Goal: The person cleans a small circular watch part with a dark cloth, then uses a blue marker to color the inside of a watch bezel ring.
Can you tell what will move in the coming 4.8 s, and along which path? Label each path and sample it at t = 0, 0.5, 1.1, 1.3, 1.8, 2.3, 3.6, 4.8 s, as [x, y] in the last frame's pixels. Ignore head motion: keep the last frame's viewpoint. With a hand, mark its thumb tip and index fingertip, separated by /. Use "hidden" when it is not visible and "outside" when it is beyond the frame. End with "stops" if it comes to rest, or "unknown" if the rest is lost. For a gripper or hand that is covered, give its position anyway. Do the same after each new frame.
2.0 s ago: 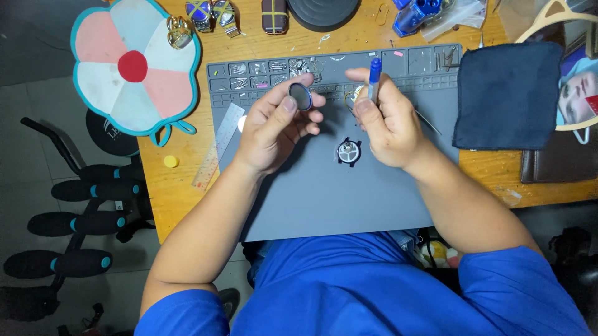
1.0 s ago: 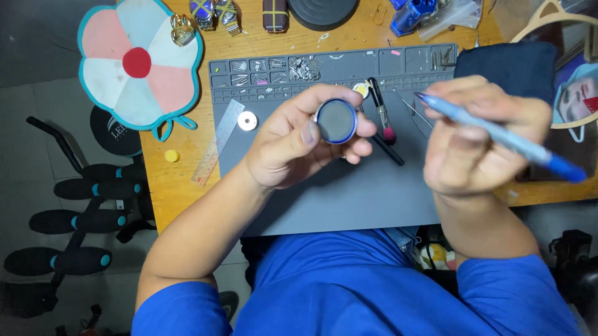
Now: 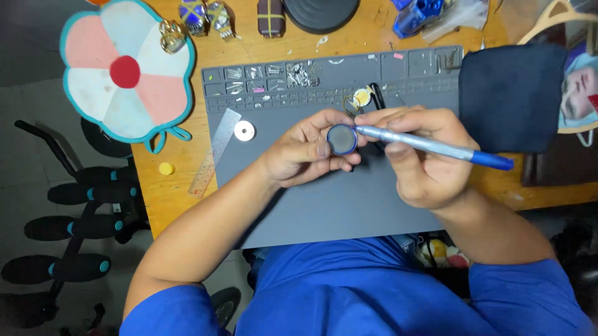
round watch bezel with blue rim: [341, 139] [351, 124] [347, 128] [346, 129] [347, 130] [346, 125] [348, 125] [347, 134]
blue and silver marker: [433, 147] [411, 136] [398, 131] [394, 135] [396, 139] [402, 131] [397, 147] [365, 116]
left hand: [326, 150]/[349, 124] [339, 129]/[360, 114] [336, 134]/[355, 117] [335, 135]/[355, 119] [336, 135]/[356, 118] [335, 131]/[355, 115] [342, 133]/[352, 114] [340, 150]/[351, 118]
right hand: [391, 146]/[397, 125] [380, 136]/[387, 119] [368, 127]/[374, 117] [364, 134]/[371, 120] [366, 138]/[371, 127] [372, 125]/[376, 117] [367, 135]/[371, 131] [385, 119]/[372, 110]

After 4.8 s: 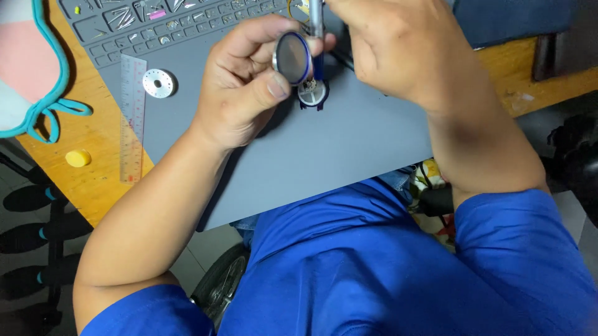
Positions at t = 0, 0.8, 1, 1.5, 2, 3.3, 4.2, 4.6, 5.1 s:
round watch bezel with blue rim: [292, 59] [320, 85] [322, 84] [322, 83] [320, 80] [266, 47] [286, 46] [294, 48] [301, 55]
blue and silver marker: [317, 23] [315, 30] [315, 30] [315, 30] [315, 30] outside [404, 53] [394, 62] [408, 49]
left hand: [286, 88]/[293, 31] [326, 113]/[316, 61] [326, 112]/[318, 58] [328, 112]/[319, 58] [326, 107]/[319, 56] [250, 65]/[275, 23] [279, 76]/[285, 17] [288, 79]/[291, 17] [294, 83]/[303, 26]
right hand: [350, 22]/[328, 11] [419, 111]/[396, 99] [416, 108]/[393, 86] [352, 143]/[376, 100] [390, 199]/[385, 189] outside [348, 49]/[357, 32] [346, 51]/[352, 49] [340, 49]/[347, 46]

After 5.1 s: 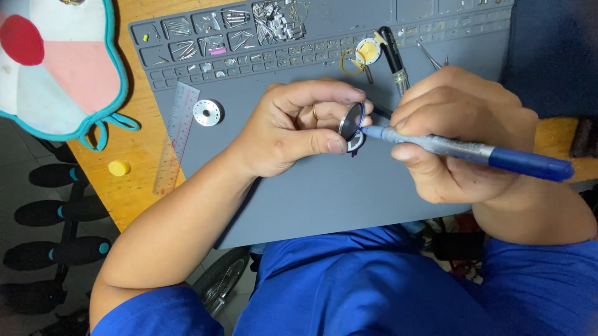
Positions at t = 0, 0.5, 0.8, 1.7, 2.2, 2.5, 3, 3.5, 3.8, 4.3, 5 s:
round watch bezel with blue rim: [351, 122] [350, 127] [350, 128] [346, 141] [346, 141] [346, 141] [345, 137] stops
blue and silver marker: [462, 151] [464, 152] [462, 151] [444, 183] [448, 181] [442, 194] [441, 184] [449, 179] [434, 188] [429, 191] [438, 185]
left hand: [340, 147]/[357, 96] [338, 149]/[360, 101] [335, 149]/[359, 102] [327, 143]/[365, 128] [326, 145]/[364, 123] [327, 145]/[365, 124] [327, 137]/[366, 128] [326, 132]/[364, 120] stops
right hand: [396, 138]/[401, 132] [396, 148]/[397, 141] [402, 156]/[389, 137] [383, 169]/[386, 158] [382, 157]/[389, 154] [383, 184]/[383, 168] [385, 169]/[383, 156] [398, 162]/[393, 151] [392, 173]/[382, 161] [387, 176]/[377, 163] [392, 169]/[382, 158]

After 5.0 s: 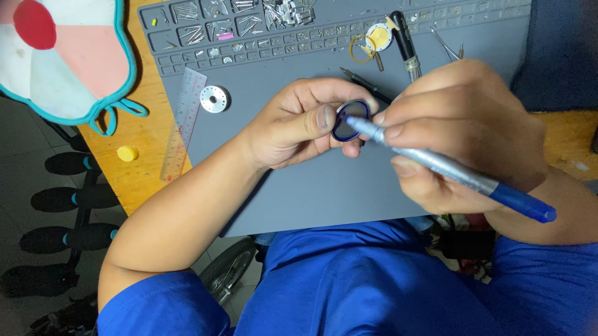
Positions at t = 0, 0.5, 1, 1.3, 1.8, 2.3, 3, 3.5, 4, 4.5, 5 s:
round watch bezel with blue rim: [350, 120] [348, 121] [347, 120] [346, 119] [346, 120] [343, 121] [341, 125] stops
blue and silver marker: [447, 167] [443, 167] [437, 163] [435, 161] [436, 161] [431, 165] [417, 180] stops
left hand: [330, 117]/[372, 107] [328, 116]/[372, 108] [326, 108]/[373, 103] [327, 105]/[372, 105] [330, 102]/[372, 112] [329, 98]/[371, 115] [335, 95]/[367, 124] stops
right hand: [398, 151]/[388, 141] [395, 154]/[385, 141] [391, 149]/[381, 138] [387, 154]/[378, 141] [387, 151]/[379, 141] [388, 154]/[380, 139] [377, 159]/[369, 150] [377, 160]/[366, 153] stops

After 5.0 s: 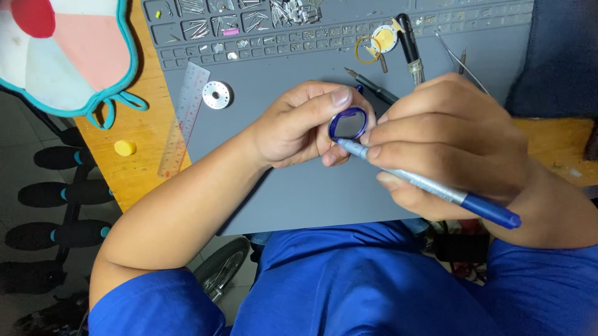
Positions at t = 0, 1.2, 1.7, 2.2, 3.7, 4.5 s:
round watch bezel with blue rim: [348, 125] [349, 115] [358, 110] [358, 107] [347, 107] [346, 116]
blue and silver marker: [426, 182] [439, 106] [407, 102] [443, 103] [426, 173] [431, 167]
left hand: [345, 93]/[372, 124] [342, 84]/[374, 112] [342, 90]/[377, 95] [334, 111]/[379, 100] [326, 102]/[369, 94] [329, 98]/[370, 119]
right hand: [384, 160]/[377, 154] [384, 132]/[409, 105] [356, 120]/[379, 103] [393, 114]/[417, 98] [390, 146]/[384, 137] [393, 146]/[384, 141]

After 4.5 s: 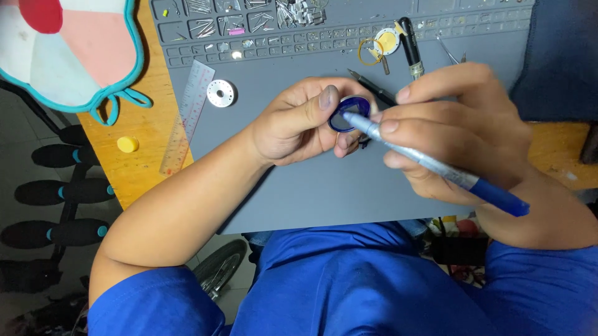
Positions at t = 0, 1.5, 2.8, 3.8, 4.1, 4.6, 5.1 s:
left hand: [333, 95]/[372, 117] [338, 92]/[362, 125] stops
right hand: [395, 142]/[387, 137] [387, 140]/[386, 140] [388, 140]/[387, 142] [392, 150]/[386, 141] stops

